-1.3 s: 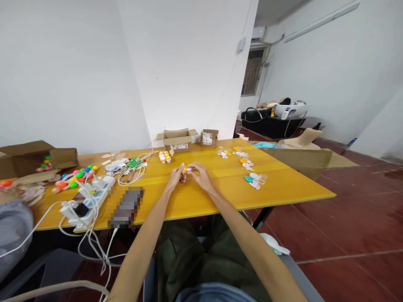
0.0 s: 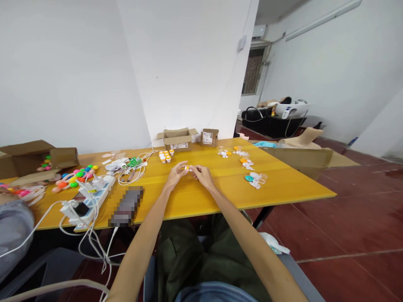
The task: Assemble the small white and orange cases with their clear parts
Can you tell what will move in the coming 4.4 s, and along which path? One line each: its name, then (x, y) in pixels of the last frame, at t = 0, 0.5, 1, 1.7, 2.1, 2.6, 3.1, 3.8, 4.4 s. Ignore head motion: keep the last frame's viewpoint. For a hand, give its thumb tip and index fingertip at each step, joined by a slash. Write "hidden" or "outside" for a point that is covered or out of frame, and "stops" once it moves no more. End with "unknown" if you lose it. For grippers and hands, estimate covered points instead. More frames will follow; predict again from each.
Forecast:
white and orange case with clear part: (188, 168) (187, 168) (188, 168) (186, 169) (186, 168) (185, 168) (188, 168) (176, 157) (173, 152)
left hand: (190, 170)/(188, 163) (191, 169)/(188, 169) (190, 167)/(188, 171) (191, 171)/(187, 164) (189, 169)/(186, 163) (188, 169)/(184, 165) (186, 169)/(181, 163) (177, 173)/(175, 169) (177, 174)/(175, 170)
right hand: (188, 166)/(189, 173) (188, 166)/(188, 172) (188, 167)/(189, 172) (189, 166)/(189, 172) (188, 168)/(188, 171) (184, 172)/(187, 171) (186, 174)/(185, 170) (174, 163)/(174, 160) (175, 165)/(174, 160)

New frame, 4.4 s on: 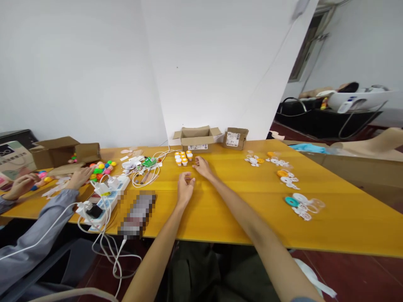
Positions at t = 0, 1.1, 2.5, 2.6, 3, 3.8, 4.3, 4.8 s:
round orange case base: (250, 154) hidden hidden (201, 175) (210, 179) stops
round white case cover: (255, 164) (255, 164) (255, 164) (255, 164) (255, 164) (255, 164) (200, 186) (205, 196)
left hand: (193, 179)/(191, 174) (196, 179)/(193, 177) (194, 175)/(194, 174) (194, 174)/(193, 173) (204, 180)/(201, 171) (202, 185)/(204, 175) (195, 183)/(197, 171) (200, 188)/(203, 172)
right hand: (191, 166)/(190, 160) (236, 153)/(244, 152) (202, 179)/(202, 176) (198, 182)/(197, 176) (225, 162)/(223, 160) (229, 171)/(236, 168) (217, 187)/(222, 177) (215, 196)/(217, 179)

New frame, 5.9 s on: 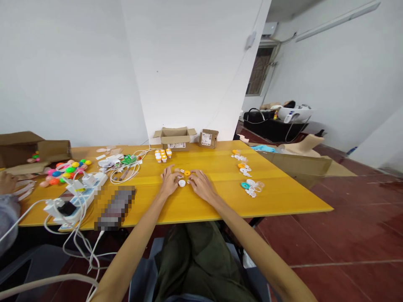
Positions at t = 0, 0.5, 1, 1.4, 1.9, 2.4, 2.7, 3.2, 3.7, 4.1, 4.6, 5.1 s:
round orange case base: (187, 173) (187, 173) (187, 173) (187, 173) (187, 173) hidden hidden hidden hidden (190, 172) (188, 180) (188, 183)
round white case cover: (182, 183) (182, 183) (182, 183) (182, 183) (182, 183) (182, 183) (182, 183) (182, 183) (175, 181) (176, 181) (169, 177) (170, 177)
left hand: (177, 179)/(182, 178) (172, 177)/(181, 170) (177, 178)/(179, 170) (176, 177)/(177, 168) (175, 177)/(177, 168) (172, 176)/(174, 167) (170, 178)/(174, 169) (175, 176)/(175, 168) (181, 181)/(178, 176) (178, 184)/(178, 179) (170, 177)/(171, 175) (172, 176)/(173, 172)
right hand: (188, 181)/(185, 181) (182, 187)/(177, 185) (190, 179)/(184, 176) (186, 183)/(183, 184) (190, 173)/(186, 176) (179, 173)/(179, 171) (182, 172)/(182, 172) (185, 173)/(185, 175) (188, 174)/(186, 176) (186, 173)/(187, 173) (185, 183)/(186, 180) (185, 185)/(186, 184)

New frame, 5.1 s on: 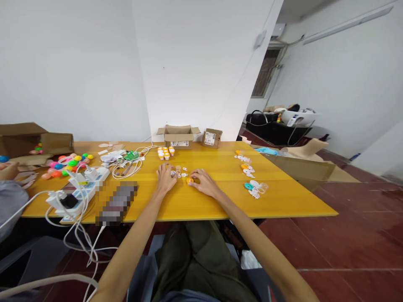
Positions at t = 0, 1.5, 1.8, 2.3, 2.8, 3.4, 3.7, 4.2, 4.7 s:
left hand: (175, 174)/(175, 169) (187, 179)/(191, 178) (188, 173)/(193, 175) (190, 175)/(193, 179) (187, 176)/(189, 178) (187, 180)/(188, 182) stops
right hand: (187, 184)/(188, 182) (194, 178)/(191, 180) stops

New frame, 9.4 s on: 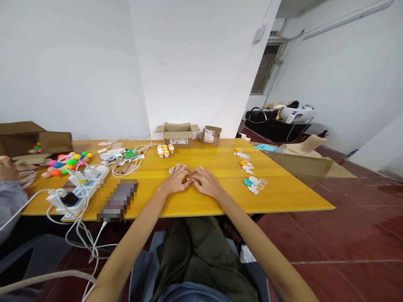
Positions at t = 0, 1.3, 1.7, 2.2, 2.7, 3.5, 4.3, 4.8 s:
right hand: (193, 180)/(187, 182) (196, 176)/(191, 177) (199, 173)/(196, 176) (200, 175)/(193, 176) (197, 175)/(193, 176) (197, 175)/(193, 176) (191, 176)/(188, 179) (191, 178)/(187, 180)

